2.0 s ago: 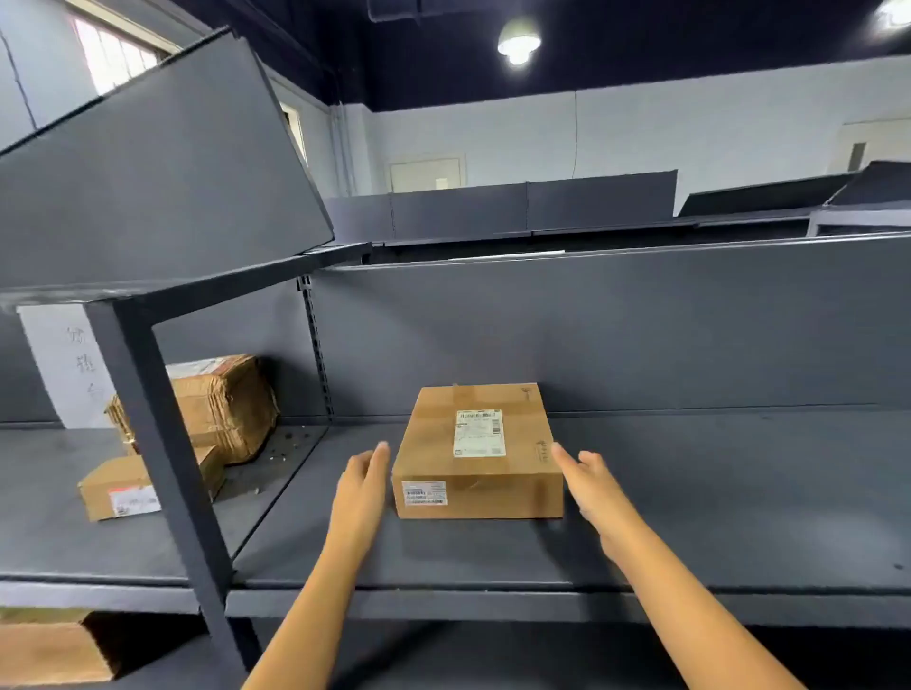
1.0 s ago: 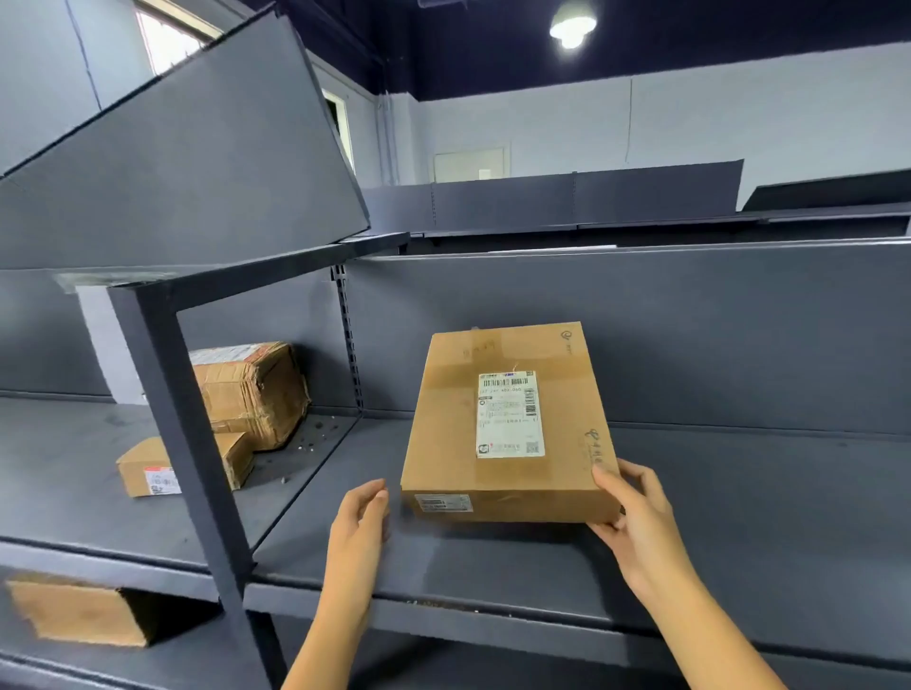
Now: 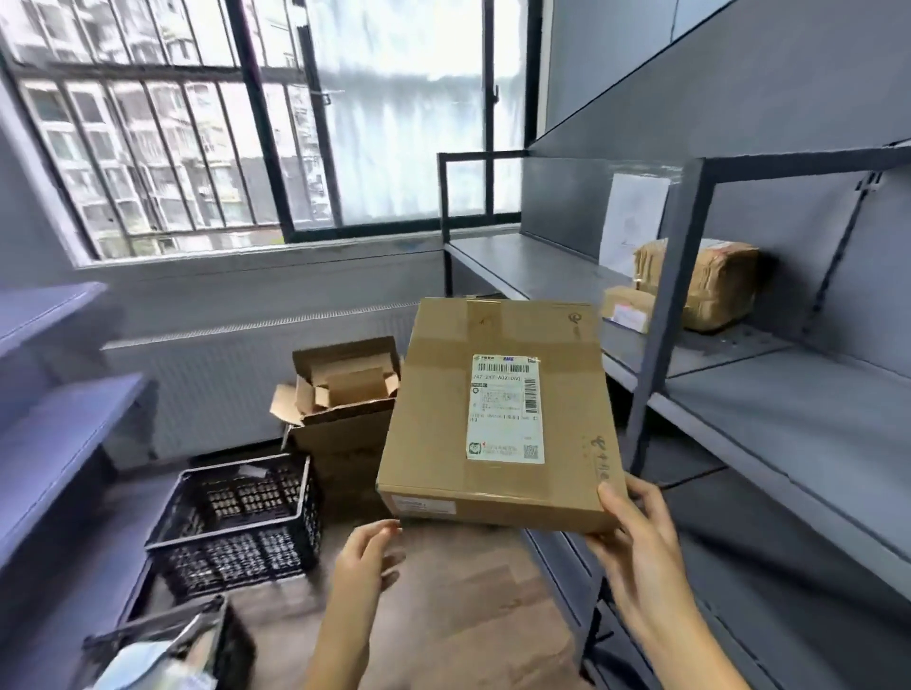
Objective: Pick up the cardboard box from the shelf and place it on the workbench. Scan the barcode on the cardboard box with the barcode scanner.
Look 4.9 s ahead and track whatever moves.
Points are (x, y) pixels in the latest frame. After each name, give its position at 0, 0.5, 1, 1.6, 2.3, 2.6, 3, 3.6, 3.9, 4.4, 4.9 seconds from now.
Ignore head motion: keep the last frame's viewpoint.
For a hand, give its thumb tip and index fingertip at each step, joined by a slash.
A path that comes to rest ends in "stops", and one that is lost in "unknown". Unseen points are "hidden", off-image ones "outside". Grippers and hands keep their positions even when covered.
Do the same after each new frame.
large flat cardboard box: (503, 413) (160, 484) outside outside outside outside outside outside hidden outside outside
left hand: (385, 528)/(402, 526) (17, 678)/(49, 668) outside outside outside unknown
right hand: (598, 485)/(605, 473) (254, 519)/(263, 502) (97, 497)/(100, 486) outside outside outside outside outside outside outside outside

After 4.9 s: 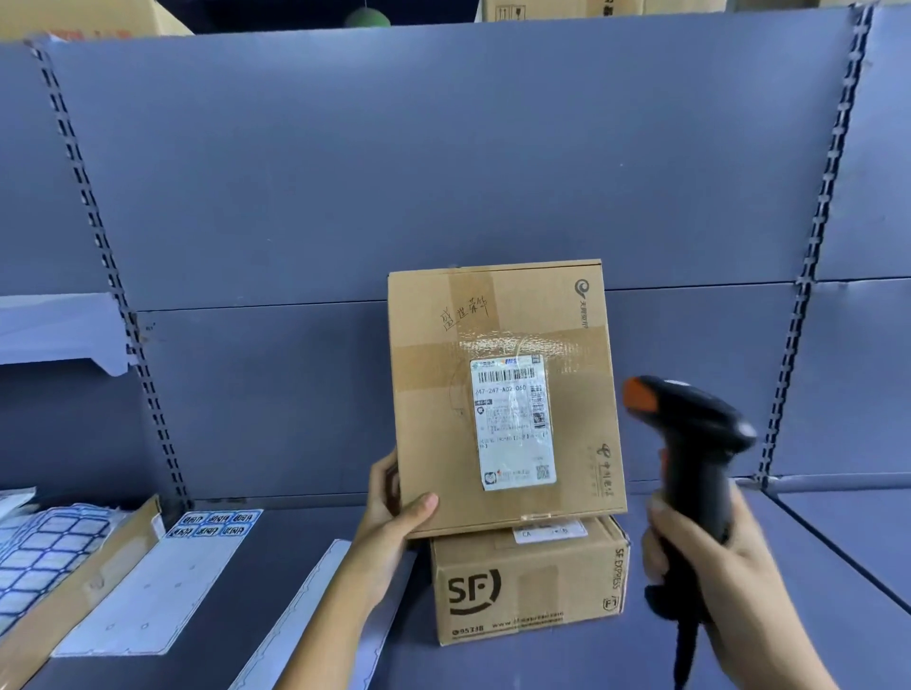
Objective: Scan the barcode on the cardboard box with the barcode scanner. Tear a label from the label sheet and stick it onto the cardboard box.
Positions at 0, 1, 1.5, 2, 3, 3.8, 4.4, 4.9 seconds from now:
large flat cardboard box: (505, 401) (505, 396) (497, 385) (503, 425) (513, 490) stops
black and orange barcode scanner: (693, 462) (635, 438) (667, 517) (672, 589) stops
mostly used label sheet: (161, 582) (161, 582) (161, 582) (161, 582) (161, 582) (172, 581) (273, 593) (234, 631)
left hand: (447, 507)/(419, 457) (443, 500)/(423, 452) (428, 481)/(412, 446) (415, 482)/(426, 468) (243, 662)/(257, 655) (176, 667)/(147, 669) (257, 685)/(268, 651) (259, 518)/(275, 506)
right hand: (632, 508)/(652, 499) (600, 483)/(617, 454) (663, 555)/(686, 531) (626, 486)/(623, 464) (509, 631)/(497, 574) (203, 654)/(219, 636) (296, 539)/(281, 526) (260, 532)/(244, 542)

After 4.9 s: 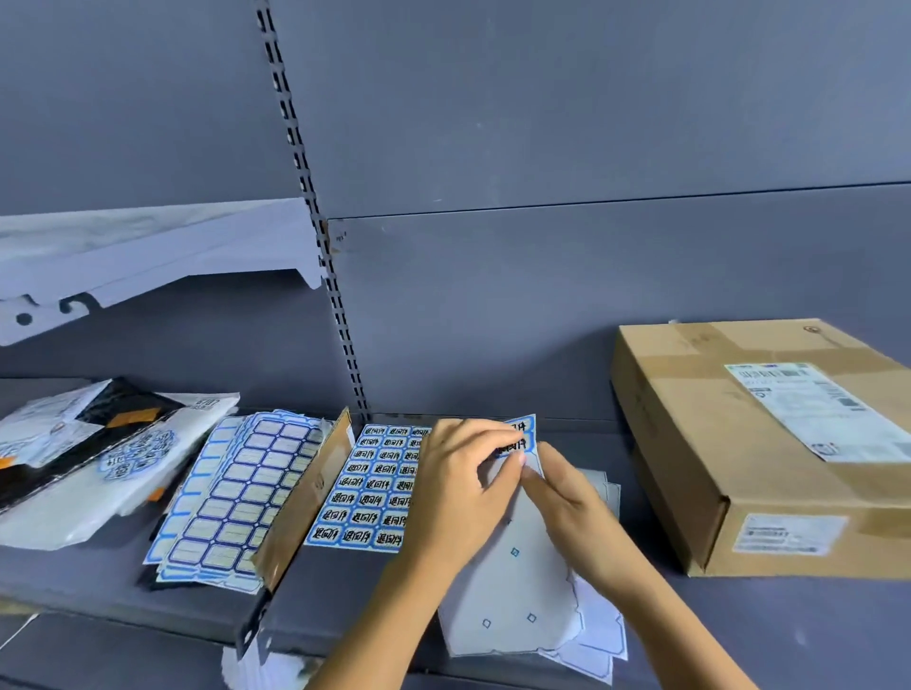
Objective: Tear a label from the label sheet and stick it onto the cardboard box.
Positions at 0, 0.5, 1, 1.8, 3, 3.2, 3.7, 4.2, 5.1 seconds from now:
mostly used label sheet: (510, 555) (521, 557) (517, 549) (486, 572) stops
small blue-bordered label sticker: (510, 445) (523, 446) (506, 429) (541, 395) outside outside outside outside hidden
left hand: (521, 446)/(523, 433) (524, 443)/(525, 445) (494, 427)/(505, 435) (535, 398)/(542, 400) (810, 465)/(823, 457) (813, 466)/(824, 460) (809, 450)/(818, 447) (514, 566)/(502, 510) (407, 528)/(375, 483)
right hand: (517, 459)/(497, 467) (534, 451)/(563, 486) (545, 468)/(568, 489) (558, 395)/(562, 430) outside outside outside (565, 544)/(583, 545) (499, 508)/(529, 466)

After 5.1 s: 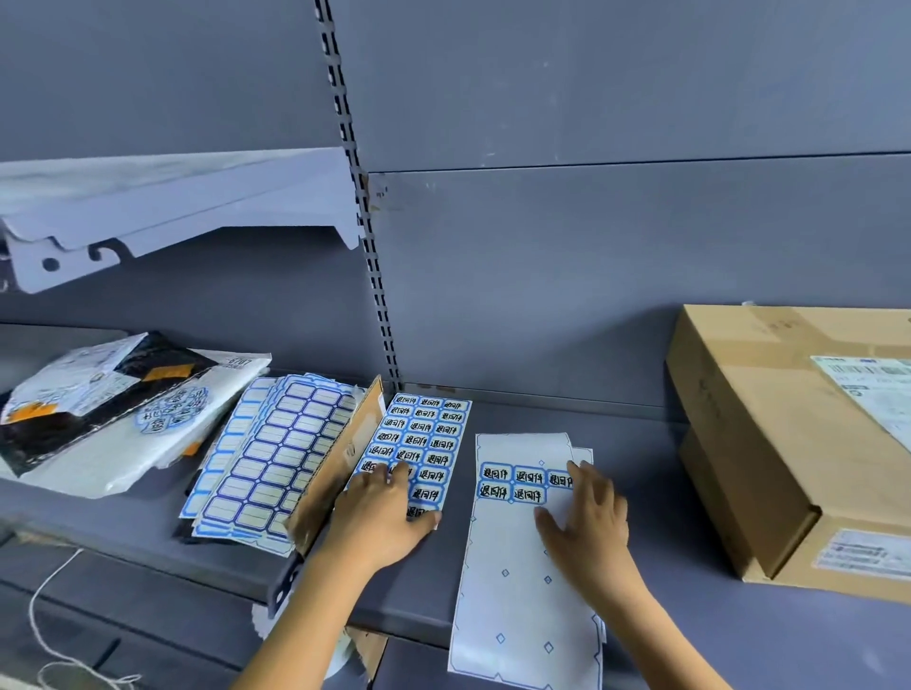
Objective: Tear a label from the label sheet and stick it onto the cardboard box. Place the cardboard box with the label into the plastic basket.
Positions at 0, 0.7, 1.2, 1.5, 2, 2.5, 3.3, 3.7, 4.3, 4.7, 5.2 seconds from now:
large flat cardboard box: (804, 424) (804, 424) (804, 424) (804, 424) (804, 424) (804, 424) (804, 424) (804, 424) outside outside hidden
mostly used label sheet: (524, 576) (524, 576) (615, 472) (585, 441) (540, 512) (536, 520) (405, 451) (402, 449) (411, 453) (411, 453) hidden
full sheet of written blue labels: (416, 450) (416, 425) (464, 431) (512, 487) (484, 507) (488, 519) (440, 505) hidden hidden hidden hidden
empty white label backing sheets: (534, 455) (534, 455) (534, 455) (534, 455) (534, 455) (538, 622) hidden hidden hidden hidden hidden
left hand: (439, 505)/(406, 455) (375, 468)/(397, 438) (422, 512)/(447, 462) (529, 578)/(538, 525) (458, 481)/(455, 460) (507, 456)/(497, 469) (452, 532)/(441, 459) (472, 492)/(443, 436) (819, 433)/(760, 416) (814, 453)/(783, 397) unknown
right hand: (537, 492)/(570, 450) (477, 597)/(466, 579) (659, 510)/(631, 446) (604, 515)/(560, 444) (526, 552)/(562, 468) (561, 535)/(573, 481) (448, 458)/(448, 434) (466, 439)/(456, 416) outside outside unknown

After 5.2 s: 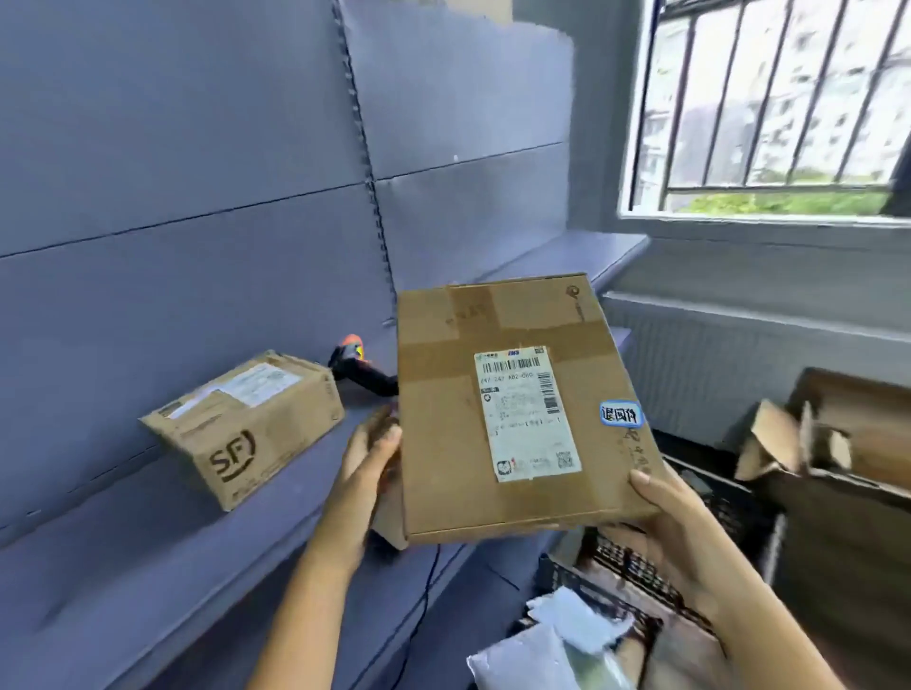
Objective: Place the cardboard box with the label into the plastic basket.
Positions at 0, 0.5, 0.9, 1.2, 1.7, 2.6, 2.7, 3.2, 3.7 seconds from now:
large flat cardboard box: (520, 408) outside outside outside outside (759, 340) (752, 344) (720, 368) (679, 455)
small blue-bordered label sticker: (619, 414) outside outside outside outside (782, 339) (769, 342) (730, 366) (682, 448)
left hand: (404, 430)/(408, 406) (747, 629)/(768, 623) outside outside (836, 434)/(849, 431) (729, 378)/(728, 382) (727, 380)/(718, 390) (730, 408)/(708, 435) (694, 485)/(684, 506)
right hand: (618, 487)/(601, 453) outside outside outside outside (807, 354)/(786, 358) (799, 354)/(773, 360) (760, 368)/(735, 377) (722, 452)/(733, 447)

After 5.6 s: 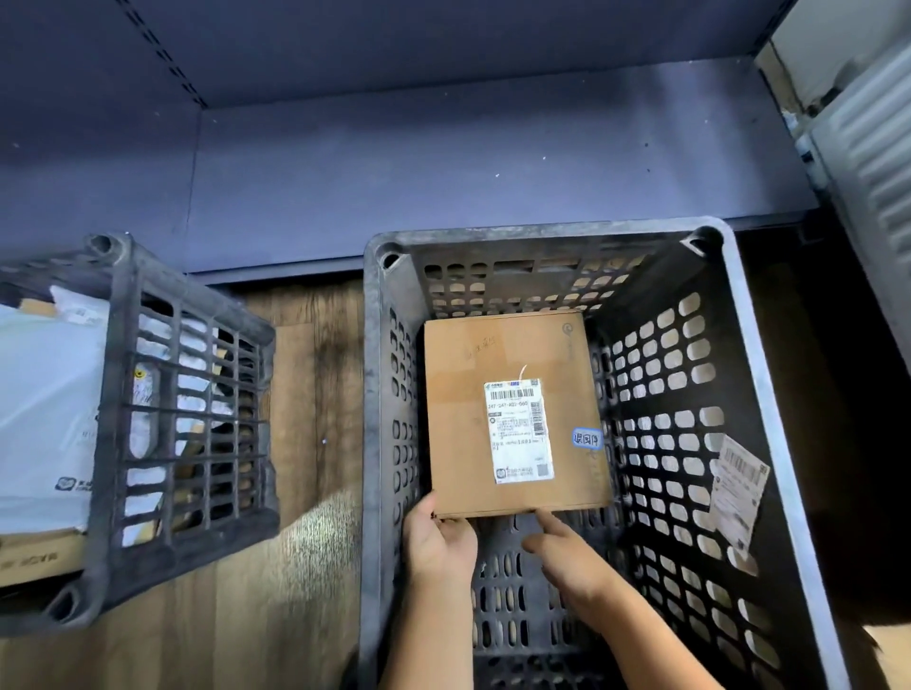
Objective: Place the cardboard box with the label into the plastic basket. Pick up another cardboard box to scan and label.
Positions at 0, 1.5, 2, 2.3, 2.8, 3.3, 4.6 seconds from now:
left hand: (348, 508)/(356, 491) outside unknown
right hand: (517, 543)/(514, 500) outside unknown

